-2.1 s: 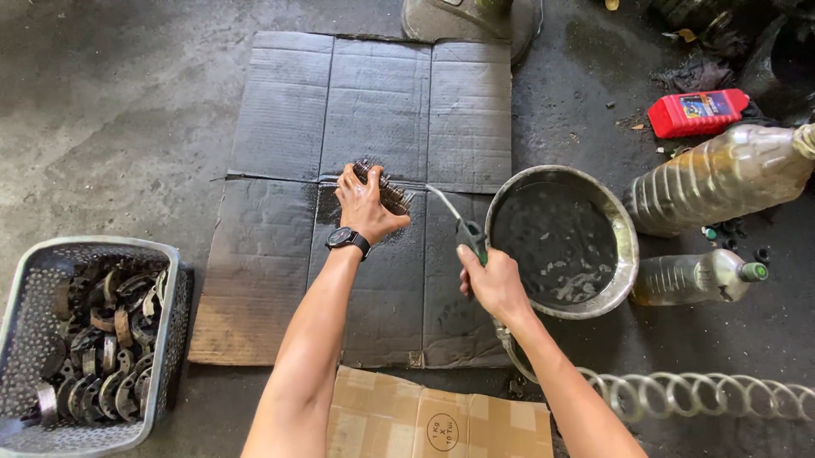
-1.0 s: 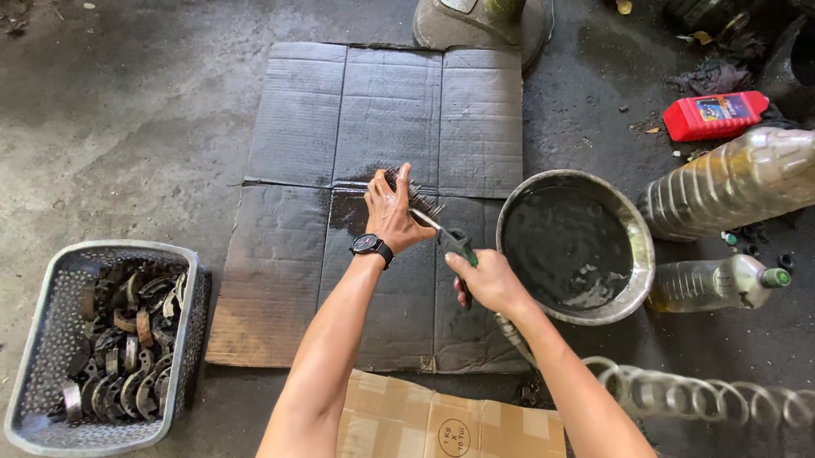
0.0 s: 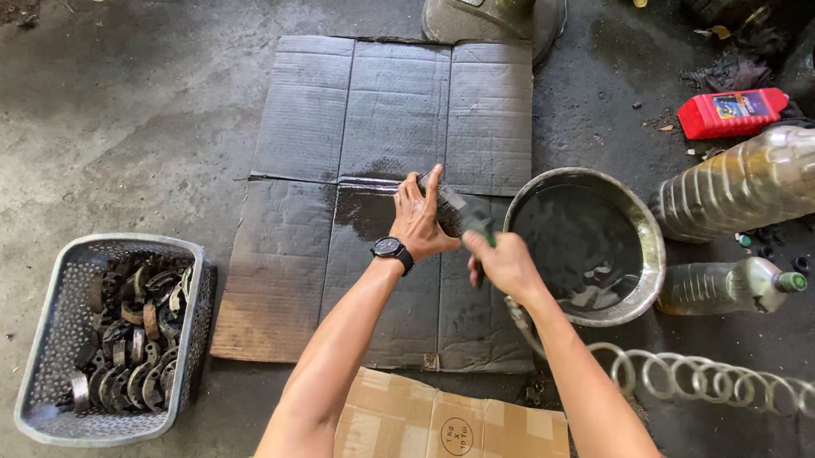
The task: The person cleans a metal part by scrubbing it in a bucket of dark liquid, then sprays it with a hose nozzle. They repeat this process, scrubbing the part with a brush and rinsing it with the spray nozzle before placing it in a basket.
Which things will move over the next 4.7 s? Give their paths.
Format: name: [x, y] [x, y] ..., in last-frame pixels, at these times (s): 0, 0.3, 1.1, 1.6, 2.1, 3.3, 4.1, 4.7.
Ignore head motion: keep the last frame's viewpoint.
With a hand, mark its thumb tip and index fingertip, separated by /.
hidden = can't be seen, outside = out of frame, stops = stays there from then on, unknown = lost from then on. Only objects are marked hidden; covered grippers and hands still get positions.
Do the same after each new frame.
green-handled air blow gun: [475, 226] [483, 243] [489, 261] [492, 265] [473, 272] [460, 269] [473, 267] [493, 252]
stack of metal brake shoes: [441, 205] [436, 204] [408, 191] [404, 188] [405, 196] [407, 195] [396, 197] [395, 187]
left hand: [457, 241]/[435, 163] [447, 236]/[423, 161] [425, 205]/[393, 171] [423, 201]/[390, 170] [413, 185]/[403, 178] [416, 168]/[413, 189] [399, 164]/[404, 182] [410, 200]/[386, 176]
right hand: [467, 235]/[472, 260] [473, 252]/[486, 280] [479, 283]/[496, 296] [480, 285]/[501, 291] [469, 290]/[496, 291] [457, 287]/[483, 288] [466, 283]/[488, 292] [479, 268]/[499, 271]

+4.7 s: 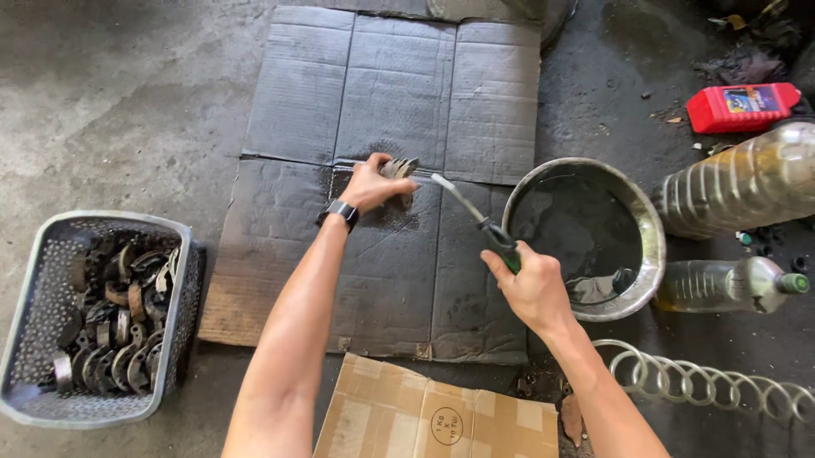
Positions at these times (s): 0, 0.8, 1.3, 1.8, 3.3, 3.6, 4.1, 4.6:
green-handled air blow gun: [498, 239] [468, 226] [471, 239] [456, 246] [463, 237] [463, 227] [464, 234] [460, 259]
stack of metal brake shoes: [397, 170] [395, 195] [385, 181] [384, 180] [391, 183] [395, 184] [394, 189] [388, 183]
left hand: [412, 185]/[388, 159] [404, 187]/[405, 174] [385, 167]/[396, 167] [383, 161]/[390, 168] [382, 166]/[405, 167] [389, 170]/[410, 170] [390, 174]/[409, 172] [385, 161]/[398, 172]
right hand: [484, 255]/[503, 259] [459, 242]/[476, 251] [462, 256]/[459, 260] [448, 265]/[469, 276] [456, 253]/[476, 261] [456, 244]/[475, 256] [456, 251]/[476, 257] [456, 276]/[477, 281]

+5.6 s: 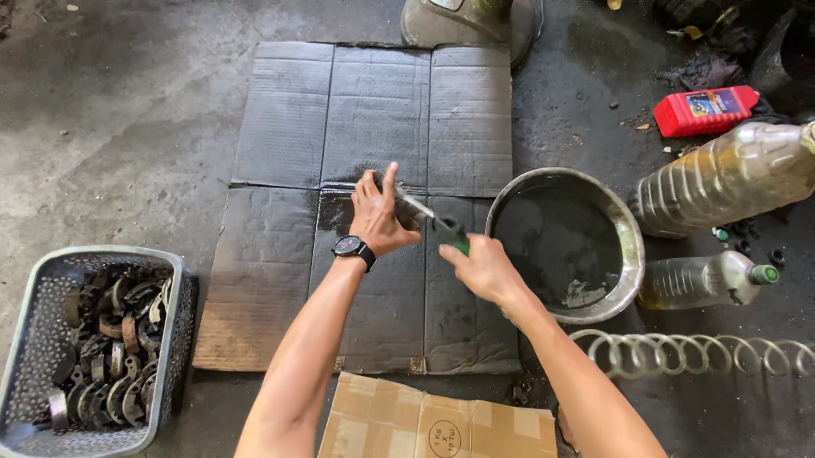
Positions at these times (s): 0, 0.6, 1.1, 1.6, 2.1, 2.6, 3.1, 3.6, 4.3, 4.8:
green-handled air blow gun: [448, 232] [456, 294] [467, 308] [462, 312] [424, 311] [461, 311] [541, 309] stops
stack of metal brake shoes: [399, 206] [315, 171] [95, 270] [69, 285] hidden hidden hidden hidden hidden hidden
left hand: [415, 233]/[391, 159] [287, 157]/[340, 147] [89, 274]/[101, 234] [79, 279]/outside [344, 235]/[330, 201] [490, 247]/[495, 207] [521, 259]/[519, 238] [533, 247]/[527, 238] [549, 245]/[548, 241] [533, 231]/[531, 229]
right hand: [443, 250]/[462, 265] [454, 308]/[461, 305] [471, 320]/[483, 305] [464, 326]/[477, 311] [441, 332]/[443, 302] [457, 319]/[457, 316] [525, 250]/[537, 231] [558, 255]/[551, 239] [564, 253]/[567, 241] [547, 279]/[543, 269]

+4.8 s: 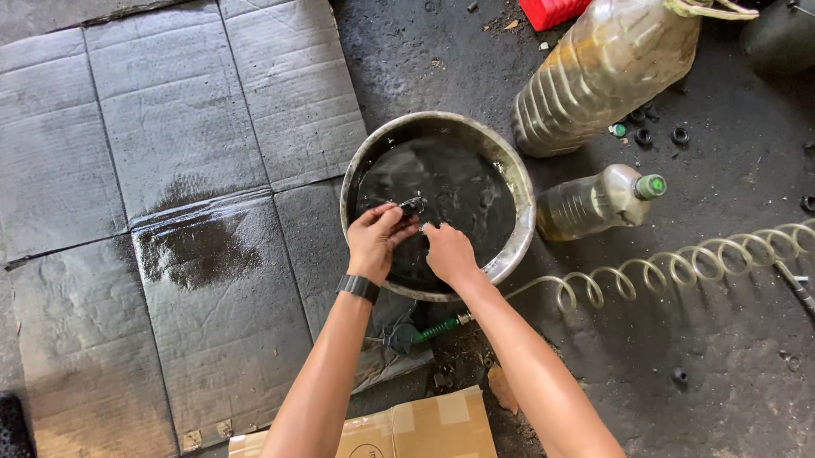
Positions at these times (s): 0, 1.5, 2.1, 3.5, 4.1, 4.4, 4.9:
stack of metal brake shoes: [407, 211] [422, 238] [393, 225] [391, 220] [392, 227] [390, 227] [408, 220]
left hand: [395, 209]/[396, 205] [403, 199]/[434, 218] [405, 213]/[406, 205] [403, 215]/[406, 204] [403, 222]/[399, 209] [400, 220]/[403, 212] [415, 217]/[411, 213]
right hand: [436, 245]/[430, 235] [454, 231]/[445, 231] [439, 232]/[441, 202] [439, 201]/[445, 174] [466, 221]/[466, 205] [452, 222]/[459, 220] [432, 226]/[432, 213]

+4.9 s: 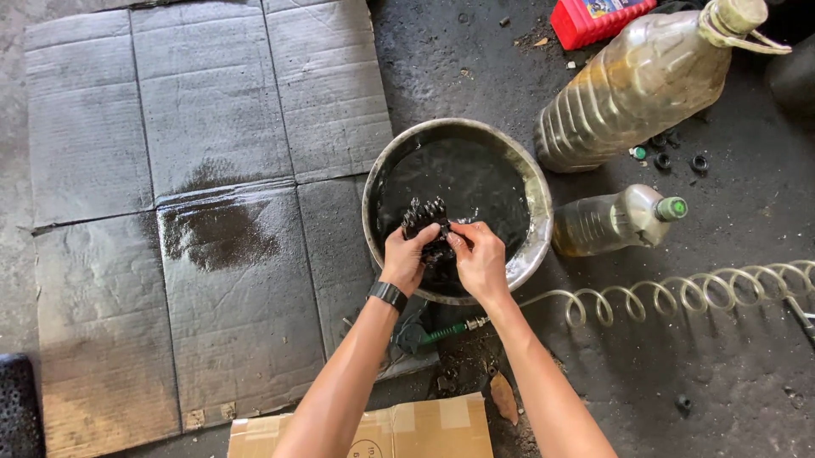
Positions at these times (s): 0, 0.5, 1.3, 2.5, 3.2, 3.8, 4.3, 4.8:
stack of metal brake shoes: [428, 229] [415, 219] [403, 216] [420, 229] [430, 232] [434, 228] [412, 218] [409, 217]
left hand: [434, 227]/[430, 222] [415, 208]/[428, 199] [397, 201]/[410, 196] [422, 228]/[423, 221] [393, 210]/[428, 208] [404, 195]/[442, 200] [363, 184]/[414, 180] [359, 185]/[405, 181]
right hand: [451, 237]/[452, 224] [453, 206]/[471, 186] [445, 230]/[448, 217] [444, 218]/[450, 198] [422, 242]/[452, 203] [425, 252]/[459, 195] [427, 206]/[444, 187] [437, 235]/[436, 213]

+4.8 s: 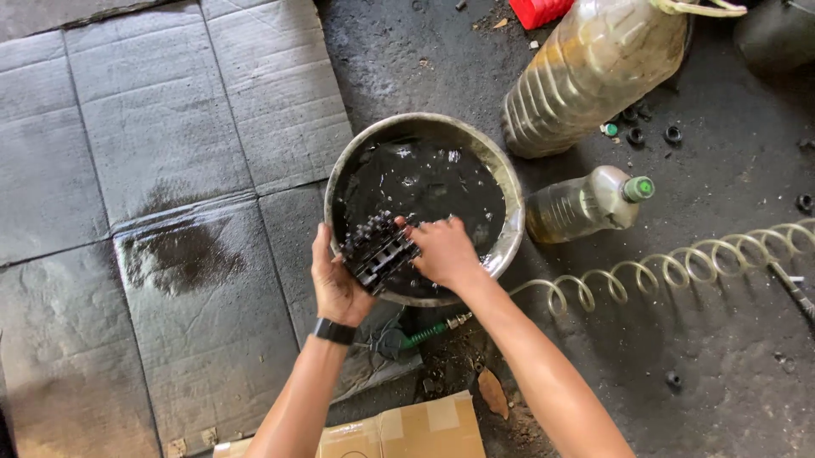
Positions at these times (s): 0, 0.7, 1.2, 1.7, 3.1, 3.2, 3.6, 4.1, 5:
stack of metal brake shoes: [378, 251] [415, 248] [435, 240] [439, 246] [426, 244] [419, 234] [418, 233] [419, 227] [416, 219]
left hand: [321, 224]/[371, 212] [372, 220]/[422, 230] [433, 231]/[439, 227] [438, 234]/[414, 226] [444, 244]/[411, 221] [444, 248]/[399, 208] [438, 260]/[407, 196] [441, 254]/[408, 190] [441, 243]/[401, 191]
right hand: [416, 258]/[414, 234] [412, 264]/[424, 228] [460, 252]/[455, 232] [448, 273]/[451, 241] [448, 282]/[443, 254] [453, 290]/[456, 242] [454, 265]/[460, 239] [480, 239]/[493, 241] [453, 272]/[455, 250]

